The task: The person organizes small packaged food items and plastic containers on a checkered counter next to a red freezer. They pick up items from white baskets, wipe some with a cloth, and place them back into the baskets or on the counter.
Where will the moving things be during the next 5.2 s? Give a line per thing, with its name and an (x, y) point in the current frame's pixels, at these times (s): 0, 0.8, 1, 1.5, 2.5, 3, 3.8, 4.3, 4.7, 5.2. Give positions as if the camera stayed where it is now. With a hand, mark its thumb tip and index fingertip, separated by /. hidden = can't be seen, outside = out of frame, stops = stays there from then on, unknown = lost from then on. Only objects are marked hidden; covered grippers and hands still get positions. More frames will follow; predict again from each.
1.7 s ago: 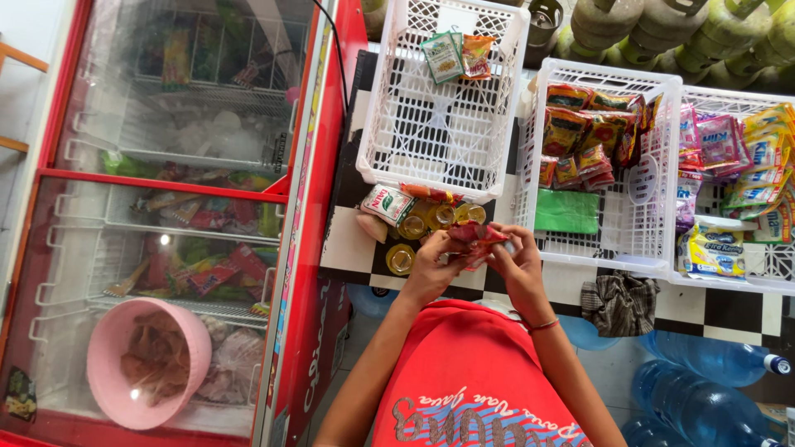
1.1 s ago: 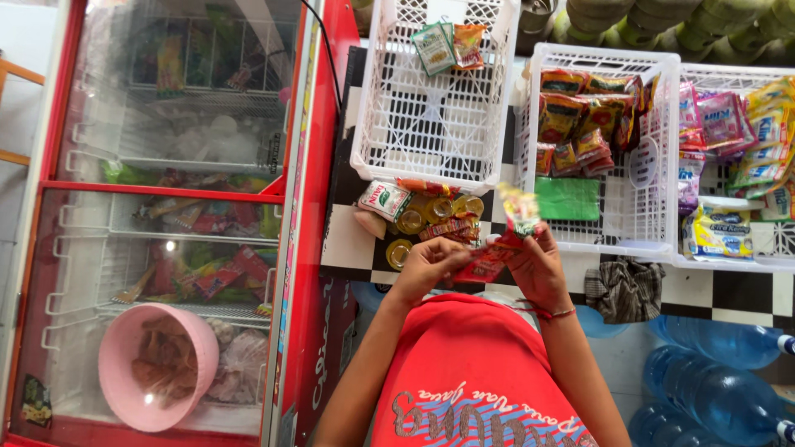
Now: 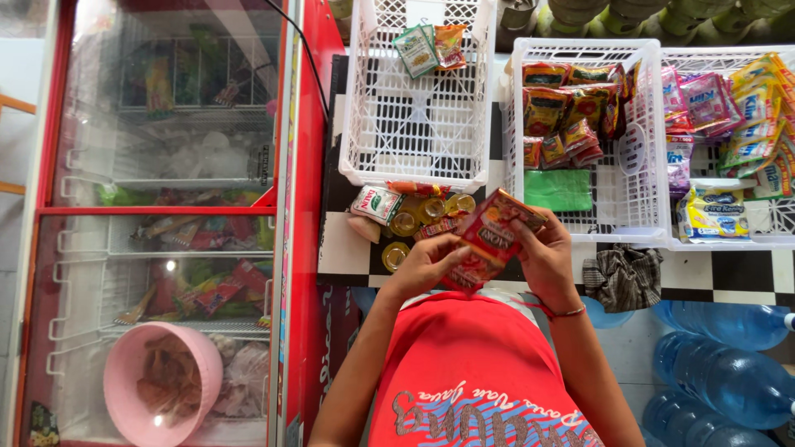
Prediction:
red and white seasoning sachet strip: (489, 240) (395, 219) (400, 203) (388, 201) stops
orange seasoning sachets: (450, 46) (450, 46) (450, 46) (450, 46) (446, 43) (451, 118) (452, 241) (432, 214) (424, 196) (430, 201)
white plastic basket with paper label: (417, 89) (417, 89) (417, 89) (417, 89) (411, 55) (418, 52) (417, 68) stops
left hand: (468, 250)/(477, 248) (387, 223)/(380, 218) (394, 215)/(389, 209) (394, 214)/(392, 230) (415, 124)/(409, 127) (418, 121)/(413, 123) (448, 228)/(454, 231) (434, 215)/(431, 211) (407, 191)/(400, 180) (414, 153)/(409, 145)
right hand: (518, 226)/(518, 214) (485, 233)/(480, 223) (466, 247)/(462, 237) (469, 221)/(462, 216) (445, 71)/(450, 58) (455, 138)/(473, 114) (477, 241)/(479, 220) (458, 219)/(454, 216) (486, 242)/(481, 238) (471, 224)/(466, 221)

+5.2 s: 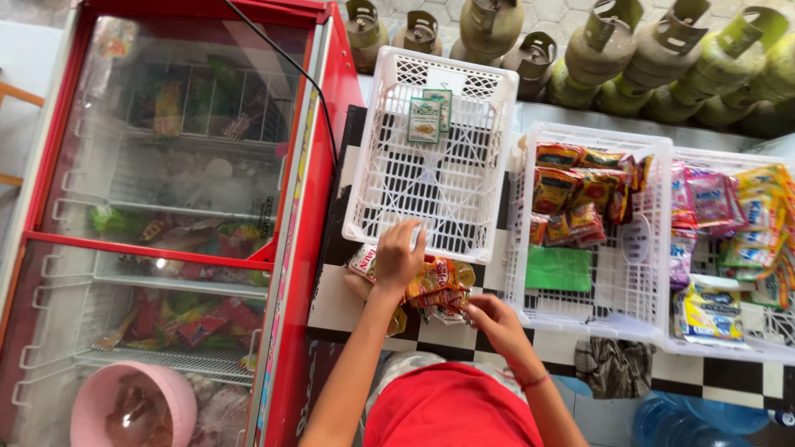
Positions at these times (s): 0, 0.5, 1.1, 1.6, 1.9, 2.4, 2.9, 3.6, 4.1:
green and white spice sachet: (425, 120) (425, 120) (424, 107) (457, 163) (471, 259) (498, 340) (533, 351) stops
green Desaku sachet stack: (440, 103) (440, 103) (434, 88) (442, 164) (455, 245) (434, 308) (469, 365) (528, 407) (553, 431)
white plastic basket with paper label: (431, 155) (436, 140) (434, 136) (434, 139) (434, 156) stops
left hand: (421, 232)/(416, 223) (431, 198)/(421, 199) (430, 197)/(422, 200) (432, 201)/(422, 203) (437, 227)/(445, 231) (410, 301)/(426, 300) (456, 357)/(459, 359) (491, 385)/(474, 370) (542, 439)/(520, 393)
right hand: (471, 308)/(466, 300) (440, 166)/(453, 150) (423, 113)/(450, 98) (453, 178)/(454, 171) (477, 260)/(467, 258) (498, 341)/(494, 333) (509, 360)/(512, 352) (565, 424)/(567, 418) (561, 441)/(570, 437)

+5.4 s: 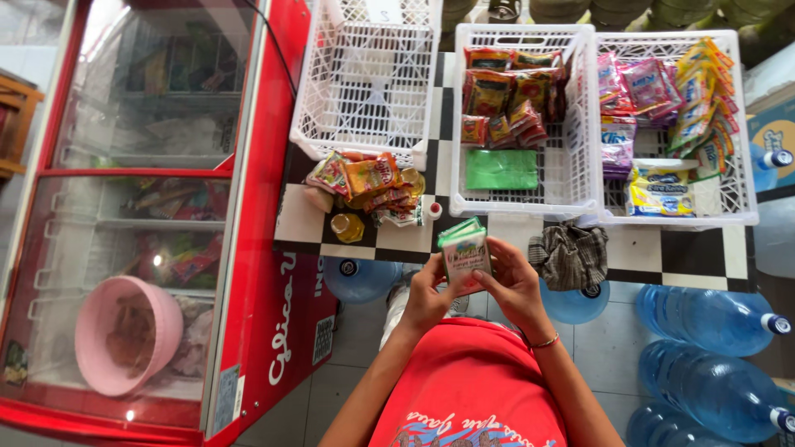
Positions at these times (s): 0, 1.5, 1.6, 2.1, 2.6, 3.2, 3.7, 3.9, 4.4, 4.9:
green Desaku sachet stack: (465, 250) (450, 225) stops
checked cloth: (570, 256) (497, 245) (480, 246) (431, 230) (429, 221) (391, 157) (410, 157) (405, 164) (430, 193) (433, 204)
yellow plastic cup: (347, 227) (347, 227) (347, 227) (341, 224) (340, 229) (388, 196) (407, 197) (405, 199) (400, 205) (415, 189)
left hand: (463, 276)/(460, 260) (362, 251)/(359, 247) (353, 243)/(348, 238) (343, 213)/(320, 201) (330, 227)/(327, 229) (407, 198)/(383, 155) (420, 197)/(413, 171) (432, 205)/(425, 177) (410, 193)/(400, 185) (402, 197)/(373, 172)
right hand: (476, 275)/(485, 237) (509, 250)/(505, 236) (493, 247)/(487, 235) (437, 230)/(430, 219) (434, 222)/(431, 207) (398, 190)/(392, 167) (416, 194)/(413, 170) (418, 202)/(415, 179) (436, 198)/(431, 192) (420, 211)/(416, 205)

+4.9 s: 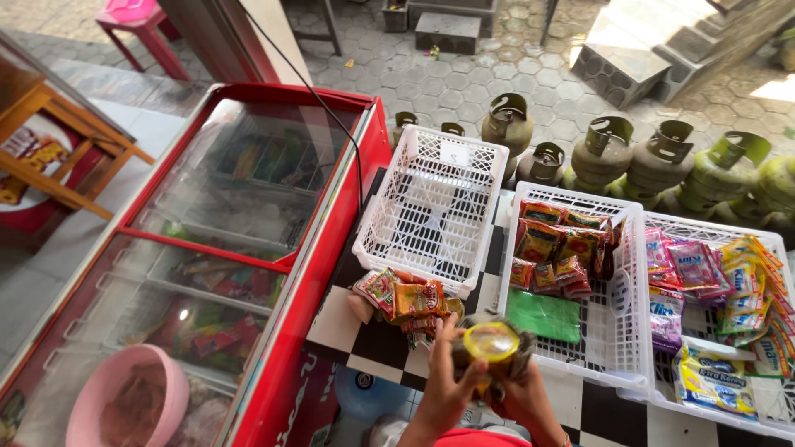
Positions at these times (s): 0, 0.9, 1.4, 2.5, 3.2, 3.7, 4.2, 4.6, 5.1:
checked cloth: (499, 360) (406, 334) (437, 355) (478, 283) (449, 302) (435, 295) (478, 296) (534, 294) (554, 279)
yellow plastic cup: (489, 346) (367, 349) (394, 332) (424, 297) (422, 271) (407, 289) (432, 307) (446, 243) (469, 268)
left hand: (485, 365)/(453, 321) (370, 366)/(366, 348) (397, 349)/(400, 314) (430, 289)/(439, 290) (420, 278)/(420, 274) (420, 286)/(424, 282) (439, 328)/(448, 295) (454, 240)/(454, 227) (467, 270)/(475, 260)
right hand: (486, 365)/(482, 355) (363, 384)/(388, 352) (414, 367)/(428, 336) (459, 299)/(465, 289) (431, 332)/(440, 301) (433, 326)/(436, 301) (490, 298)/(486, 294) (553, 294)/(554, 287) (578, 285)/(583, 278)

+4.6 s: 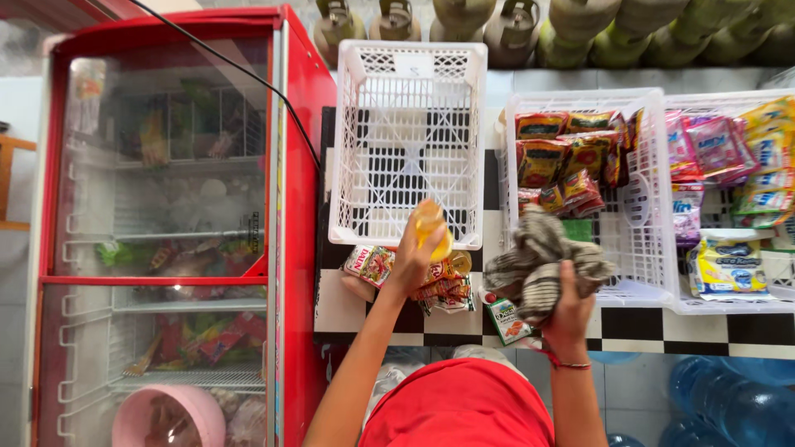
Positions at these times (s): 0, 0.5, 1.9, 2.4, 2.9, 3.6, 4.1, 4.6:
checked cloth: (544, 264) (562, 239) (572, 308) (522, 276) (425, 327) (463, 332) (472, 360) (486, 321)
yellow plastic cup: (431, 231) (457, 221) (450, 230) stops
yellow plastic cup: (458, 263) (458, 263) (467, 262) (475, 307) (468, 339) (455, 393) (445, 361) (453, 334)
left hand: (440, 230)/(435, 207) (455, 225)/(461, 211) (480, 272)/(460, 265) (489, 309)/(474, 287) (427, 300)/(434, 288) (491, 416)/(449, 371) (477, 372)/(429, 323) (452, 319)/(460, 292)
right hand: (566, 262)/(565, 250) (592, 244)/(595, 230) (593, 315)/(597, 297) (517, 317)/(515, 296) (441, 370)/(439, 335) (512, 327)/(456, 329) (500, 338)/(450, 339) (474, 353)/(474, 343)

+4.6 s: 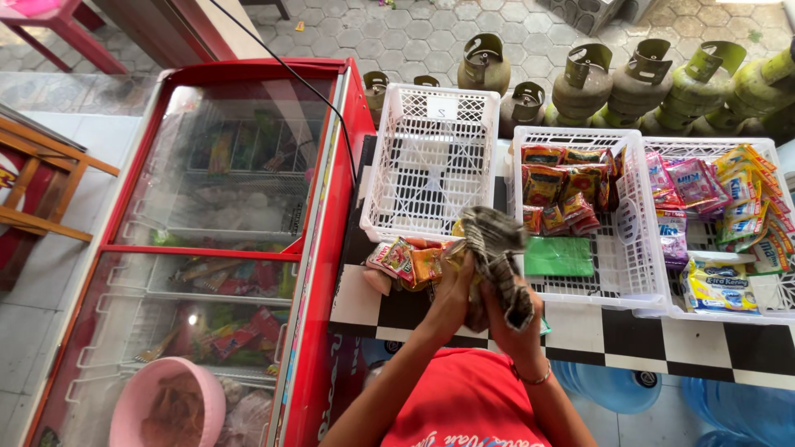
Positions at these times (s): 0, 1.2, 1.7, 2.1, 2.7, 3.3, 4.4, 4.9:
checked cloth: (496, 261) (497, 308) (508, 277) (492, 273) (484, 323) (512, 307) (543, 268) (489, 293)
yellow plastic cup: (468, 276) (492, 299) (465, 292) (459, 283) (465, 280) (485, 299) (445, 234) (438, 229)
left hand: (469, 257)/(476, 247) (511, 305)/(496, 271) (457, 272)/(462, 256) (464, 265)/(452, 247) (491, 288)/(469, 259) (507, 303)/(496, 270) (450, 241)/(444, 215) (427, 283)/(413, 256)
right hand: (485, 287)/(486, 281) (515, 296)/(504, 278) (513, 303)/(510, 292) (485, 312)/(483, 316) (494, 312)/(486, 303) (507, 294)/(509, 278) (560, 259)/(558, 251) (489, 284)/(491, 271)

